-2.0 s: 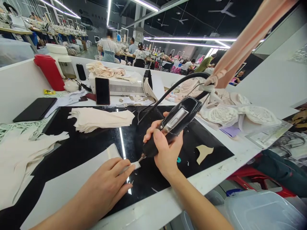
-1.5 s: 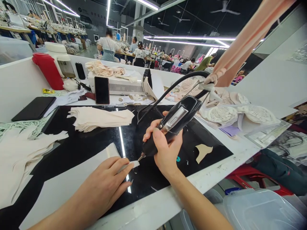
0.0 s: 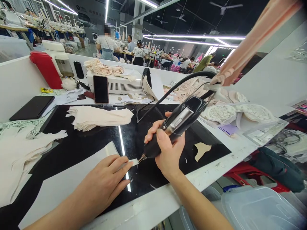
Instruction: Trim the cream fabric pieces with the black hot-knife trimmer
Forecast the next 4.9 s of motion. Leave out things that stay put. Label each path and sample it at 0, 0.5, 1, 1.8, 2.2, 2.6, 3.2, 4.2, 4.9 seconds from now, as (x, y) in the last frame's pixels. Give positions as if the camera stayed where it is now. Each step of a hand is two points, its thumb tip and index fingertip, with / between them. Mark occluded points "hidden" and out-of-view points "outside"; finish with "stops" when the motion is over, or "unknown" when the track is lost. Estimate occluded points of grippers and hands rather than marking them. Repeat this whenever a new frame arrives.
black hot-knife trimmer: (175, 126) (178, 127) (180, 127) (164, 123) (173, 121) (169, 124) (168, 128) (175, 128) (169, 121)
left hand: (127, 178)/(134, 167) (121, 167)/(129, 168) (117, 168)/(129, 169) (119, 167)/(129, 171) (119, 169)/(129, 171) (119, 169)/(129, 171) (117, 169)/(128, 172) (116, 169)/(129, 172) unknown
right hand: (155, 129)/(167, 120) (157, 130)/(168, 120) (160, 132)/(170, 120) (145, 126)/(156, 115) (152, 124)/(163, 113) (150, 125)/(161, 115) (147, 134)/(158, 121) (156, 132)/(165, 120) (154, 120)/(163, 116)

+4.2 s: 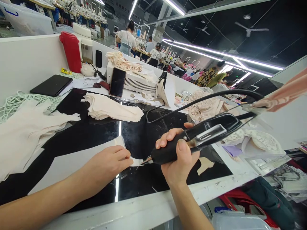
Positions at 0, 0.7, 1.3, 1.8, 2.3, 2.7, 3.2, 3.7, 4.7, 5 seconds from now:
black hot-knife trimmer: (198, 137) (186, 129) (180, 118) (186, 119) (186, 121) (183, 120) (171, 121) (178, 121) (179, 128) (179, 130)
cream fabric piece: (81, 165) hidden hidden (119, 170) (112, 176) (108, 174) (106, 176) (107, 177) (104, 180) (104, 182)
right hand: (176, 136)/(186, 127) (173, 124)/(180, 122) (163, 117)/(171, 118) (168, 119)/(176, 120) (169, 121)/(174, 120) (164, 121)/(171, 122) (152, 124)/(162, 122) (159, 124)/(168, 124) (157, 131)/(167, 130) (154, 136)/(166, 134)

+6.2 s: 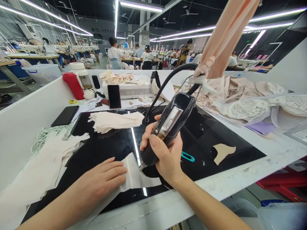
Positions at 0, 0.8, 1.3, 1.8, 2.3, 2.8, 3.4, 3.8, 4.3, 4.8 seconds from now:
black hot-knife trimmer: (168, 127) (181, 139) (168, 119) (158, 118) (157, 119) (162, 122) (165, 125) (164, 126) (174, 126) (166, 127)
cream fabric piece: (115, 188) (115, 192) (114, 195) (117, 192) (117, 192) (117, 194) (116, 193) (115, 194) (115, 187) (115, 186)
left hand: (113, 177)/(128, 181) (123, 164)/(137, 163) (125, 167)/(138, 166) (123, 167)/(137, 165) (121, 167)/(137, 165) (120, 168)/(136, 168) (120, 169)/(134, 169) (117, 168)/(134, 169) (127, 176)/(139, 178) (126, 177)/(137, 178)
right hand: (146, 134)/(156, 127) (161, 151)/(165, 132) (151, 124)/(159, 115) (140, 121)/(152, 113) (141, 122)/(150, 114) (143, 126)/(154, 117) (146, 130)/(156, 119) (145, 131)/(154, 128) (151, 132)/(162, 127) (140, 135)/(157, 130)

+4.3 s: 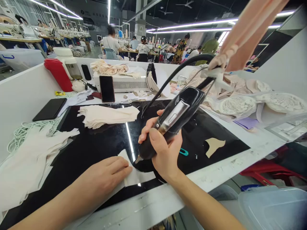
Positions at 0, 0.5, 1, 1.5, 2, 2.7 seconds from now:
black hot-knife trimmer: (172, 121) (160, 122) (164, 126) (183, 131) (182, 130) (180, 128)
cream fabric piece: (108, 185) (108, 184) (107, 185) (99, 180) (95, 179) (96, 187)
left hand: (121, 173)/(133, 174) (120, 174)/(131, 174) (120, 175)/(132, 173) (119, 179)/(137, 178) (120, 183)/(136, 180) (126, 184)/(142, 182)
right hand: (146, 128)/(159, 122) (134, 131)/(153, 125) (135, 137)/(156, 130) (149, 142)/(168, 130) (148, 141)/(166, 129) (153, 139)/(164, 127)

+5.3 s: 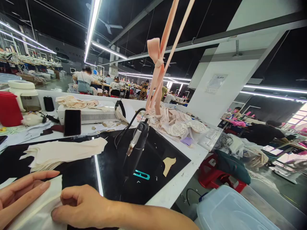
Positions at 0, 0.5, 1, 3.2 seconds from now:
cream fabric piece: (38, 210) (29, 203) (56, 190) hidden
right hand: (41, 229)/(60, 215) (57, 225)/(49, 215) (83, 181)/(78, 176) (57, 209)/(55, 209)

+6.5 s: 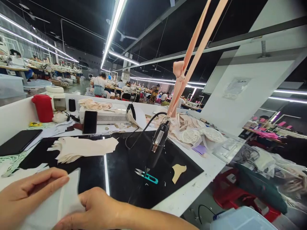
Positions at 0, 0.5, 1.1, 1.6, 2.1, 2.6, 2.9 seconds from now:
black hot-knife trimmer: (158, 144) (158, 144) (158, 144) (158, 144) (157, 138) (141, 146) (134, 159)
cream fabric piece: (55, 206) (61, 207) (54, 210) (59, 212) (62, 211) stops
right hand: outside (95, 184)/(83, 184) (107, 175)/(93, 173) (125, 181)/(112, 180) (151, 149)/(158, 134) (136, 159)/(137, 139) (129, 175)/(133, 146)

